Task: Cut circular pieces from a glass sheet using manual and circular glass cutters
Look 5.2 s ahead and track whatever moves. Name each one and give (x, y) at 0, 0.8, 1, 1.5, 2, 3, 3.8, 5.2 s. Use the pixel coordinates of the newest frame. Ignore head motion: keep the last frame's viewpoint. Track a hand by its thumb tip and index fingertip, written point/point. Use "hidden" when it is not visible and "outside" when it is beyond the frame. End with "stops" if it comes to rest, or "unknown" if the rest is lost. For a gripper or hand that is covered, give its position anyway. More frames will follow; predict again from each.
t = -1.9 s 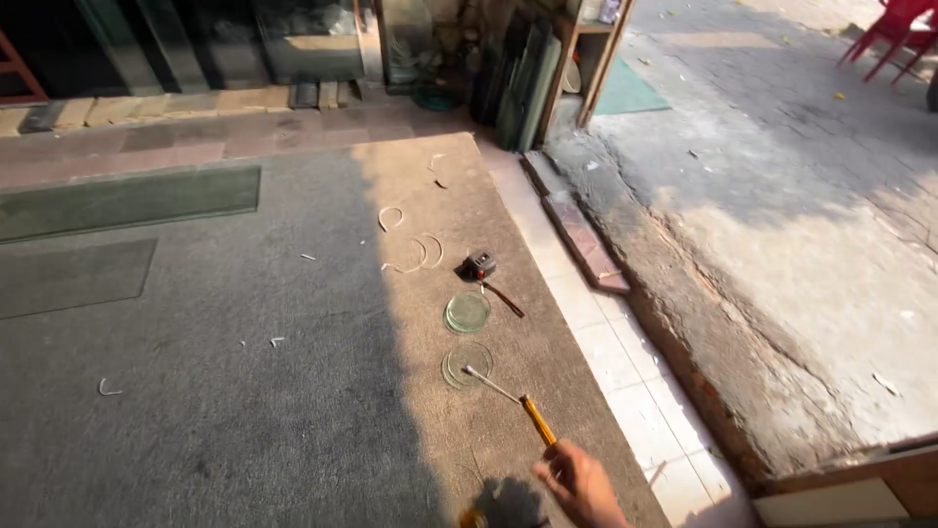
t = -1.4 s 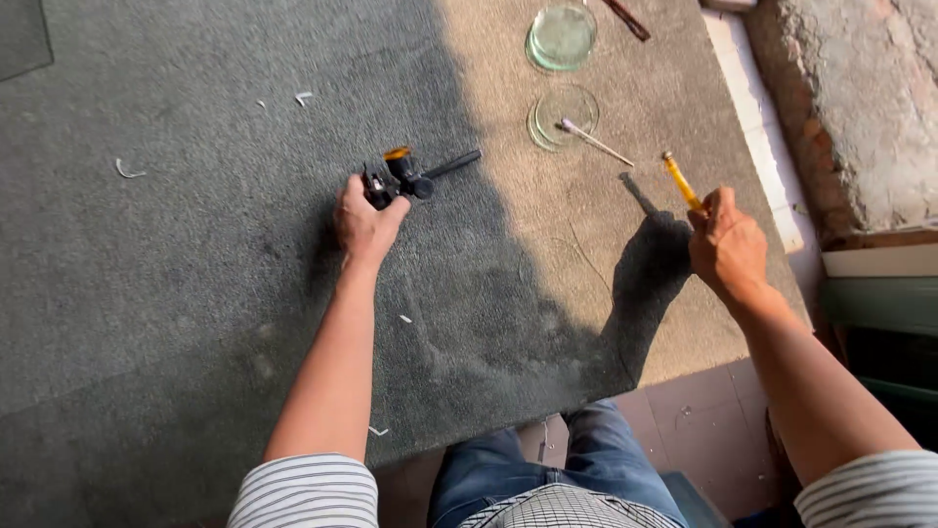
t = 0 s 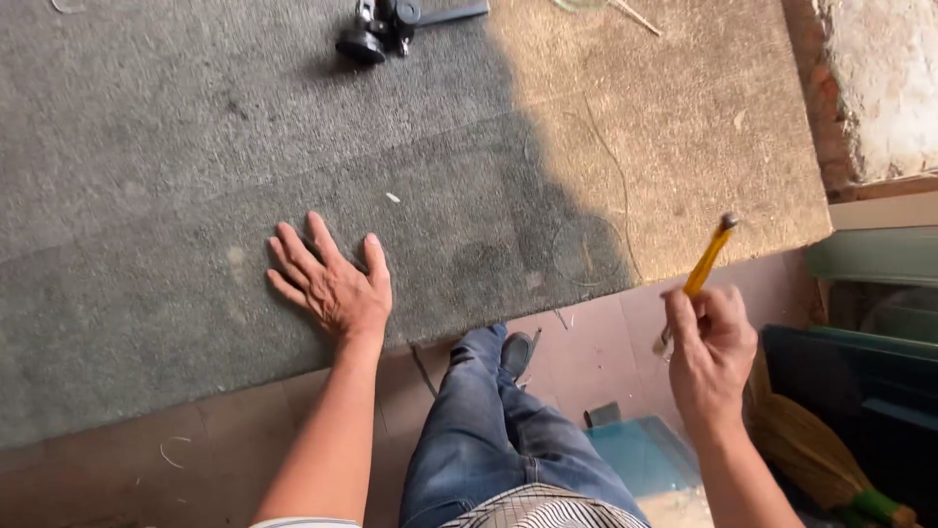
yellow-handled glass cutter: (699, 279) (599, 128) (585, 116) (558, 121) (552, 125) (563, 143) (593, 192) (601, 337)
right hand: (676, 291)/(667, 299) (556, 119)/(566, 129) (550, 111)/(560, 117) (527, 112)/(542, 122) (529, 113)/(541, 125) (543, 133)/(552, 141) (567, 184)/(579, 190) (580, 310)/(596, 328)

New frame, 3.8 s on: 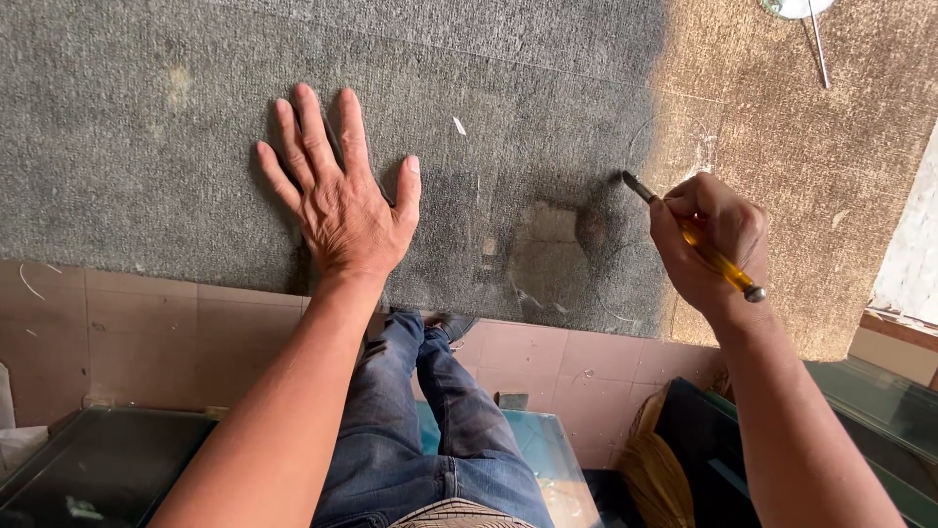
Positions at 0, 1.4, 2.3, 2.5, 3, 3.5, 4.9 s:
yellow-handled glass cutter: (693, 236) (632, 397) (631, 372) (638, 368) (651, 381) (630, 380) (868, 391)
long clear glass sheet: (344, 169) (344, 169) (395, 209) (401, 203) (431, 208) (425, 214) (583, 357)
left hand: (412, 159)/(347, 93) (413, 161)/(346, 96) (511, 305)/(485, 317) (504, 296)/(479, 317) (505, 294)/(504, 321) (524, 323)/(534, 334) (655, 341)/(649, 345)
right hand: (661, 209)/(673, 223) (613, 353)/(623, 380) (624, 328)/(609, 349) (625, 327)/(611, 351) (631, 344)/(615, 359) (608, 346)/(595, 382) (850, 370)/(819, 380)

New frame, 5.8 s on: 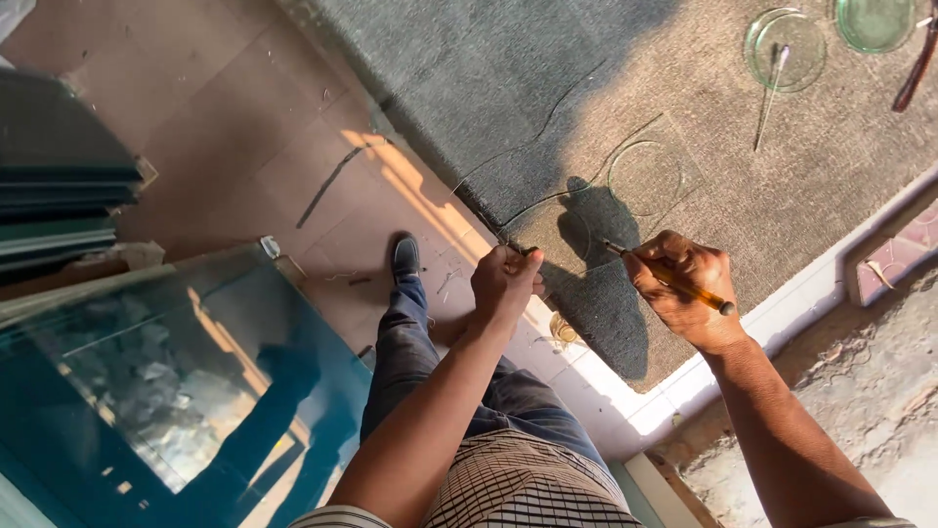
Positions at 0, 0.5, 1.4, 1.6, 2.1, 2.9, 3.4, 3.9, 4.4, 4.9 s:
yellow-handled glass cutter: (668, 276) (659, 279) (640, 223) (636, 224) (654, 260) (628, 266) (709, 346) (726, 387) (748, 470) (691, 420)
small clear glass piece with circular cut: (579, 238) (583, 234) (571, 238) (570, 237) (574, 235) (555, 262) (540, 278) (649, 299) (676, 300) (676, 313)
small clear glass piece with circular cut: (646, 176) (649, 176) (646, 167) (644, 167) (641, 175) (621, 195) (623, 204) stops
left hand: (545, 253)/(532, 264) (542, 253)/(532, 263) (545, 252)/(537, 264) (544, 252)/(536, 265) (543, 254)/(535, 266) (518, 281)/(513, 281) (517, 281)/(506, 283) (652, 296)/(653, 293) (665, 287)/(660, 281) (689, 293)/(723, 250)
right hand: (631, 259)/(640, 262) (622, 260)/(632, 266) (607, 209)/(619, 220) (605, 209)/(619, 220) (621, 251)/(629, 259) (650, 268)/(632, 210) (687, 303)/(668, 306) (701, 340)/(690, 360) (787, 458)/(727, 430) (690, 391)/(688, 398)

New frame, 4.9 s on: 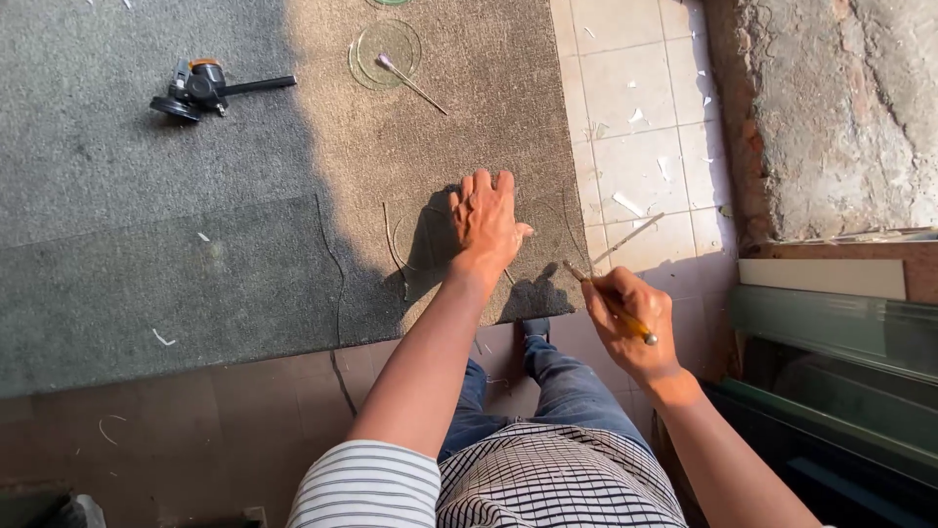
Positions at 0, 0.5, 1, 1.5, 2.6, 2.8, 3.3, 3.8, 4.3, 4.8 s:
yellow-handled glass cutter: (611, 304) (596, 292) (604, 312) (656, 293) (728, 258) (732, 241) (725, 247) (688, 271) (535, 234) (530, 229)
small clear glass piece with circular cut: (535, 246) (522, 234) (537, 241) (719, 185) outside outside (915, 121) (721, 82) outside outside
left hand: (525, 228)/(504, 184) (528, 231)/(508, 194) (531, 239)/(516, 202) (568, 219)/(556, 219) (618, 191)/(602, 184) (624, 196)/(607, 188) (626, 196)/(608, 190) (530, 187)/(521, 182) (347, 68)/(328, 57) (341, 9)/outside
right hand: (587, 289)/(594, 293) (578, 277)/(587, 286) (586, 299)/(593, 303) (654, 298)/(646, 300) (723, 256)/(714, 261) (728, 243)/(717, 243) (727, 238)/(720, 242) (671, 271)/(666, 281) (520, 233)/(534, 235) (523, 226)/(533, 231)

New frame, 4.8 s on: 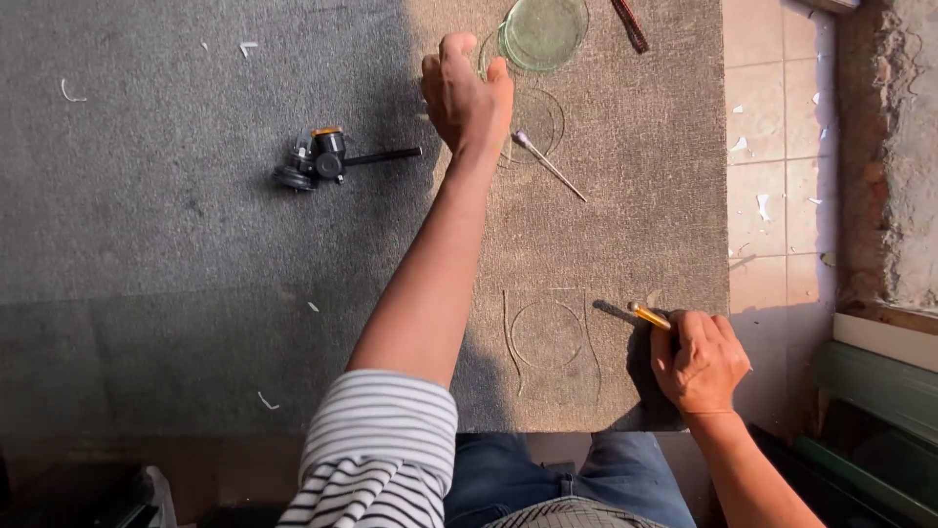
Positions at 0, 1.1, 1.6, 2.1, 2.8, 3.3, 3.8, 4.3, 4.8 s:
yellow-handled glass cutter: (671, 329) hidden hidden hidden (778, 394) (764, 382) (761, 397) (736, 409) (659, 369)
small clear glass piece with circular cut: (509, 56) outside stops
small clear glass piece with circular cut: (547, 334) (547, 334) (565, 312) (579, 295) (578, 341) (583, 351) (562, 357) (549, 369) (550, 355)
left hand: (490, 75)/(477, 54) (406, 359)/(413, 364) (282, 322)/(283, 326) (426, 298)/(422, 298) (528, 298)/(528, 278) (598, 357)/(538, 372) (554, 368)/(538, 356) (553, 418)/(523, 424) (562, 397)/(526, 411)
right hand: (662, 323)/(675, 331) (620, 303)/(609, 303) unknown

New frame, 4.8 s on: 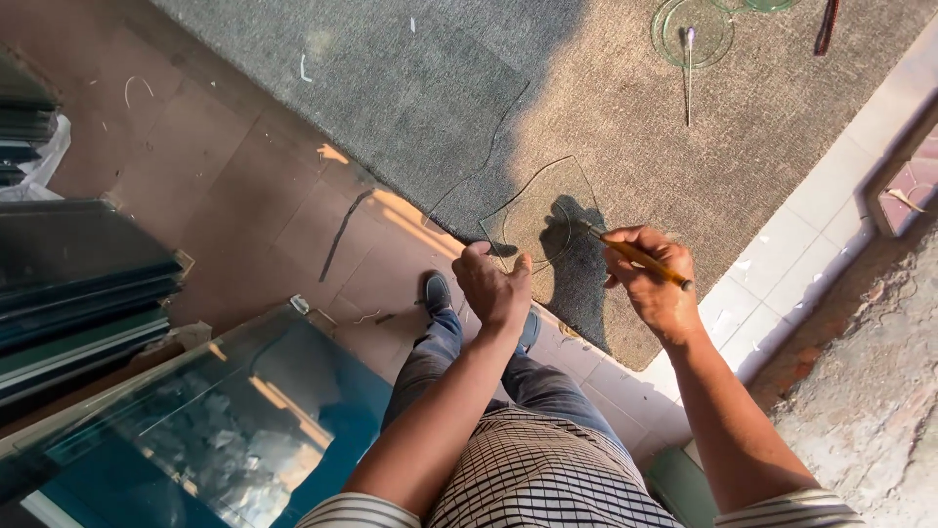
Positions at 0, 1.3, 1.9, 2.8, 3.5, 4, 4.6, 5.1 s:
yellow-handled glass cutter: (639, 257) (615, 263) (703, 315) (766, 413) (776, 417) (766, 419) (759, 356) (734, 299)
small clear glass piece with circular cut: (539, 223) (538, 222) (544, 206) (682, 284) (687, 291) (698, 299) (668, 290) (568, 209)
left hand: (525, 257)/(486, 248) (520, 249)/(492, 251) (555, 229)/(539, 221) (699, 308)/(690, 299) (713, 314)/(703, 305) (721, 314)/(711, 306) (713, 295)/(704, 284) (582, 234)/(564, 231)
right hand: (604, 244)/(604, 248) (591, 251)/(601, 252) (683, 306)/(681, 318) (769, 414)/(760, 417) (775, 420)/(769, 419) (767, 416)/(759, 413) (741, 327)/(735, 337) (727, 274)/(700, 289)

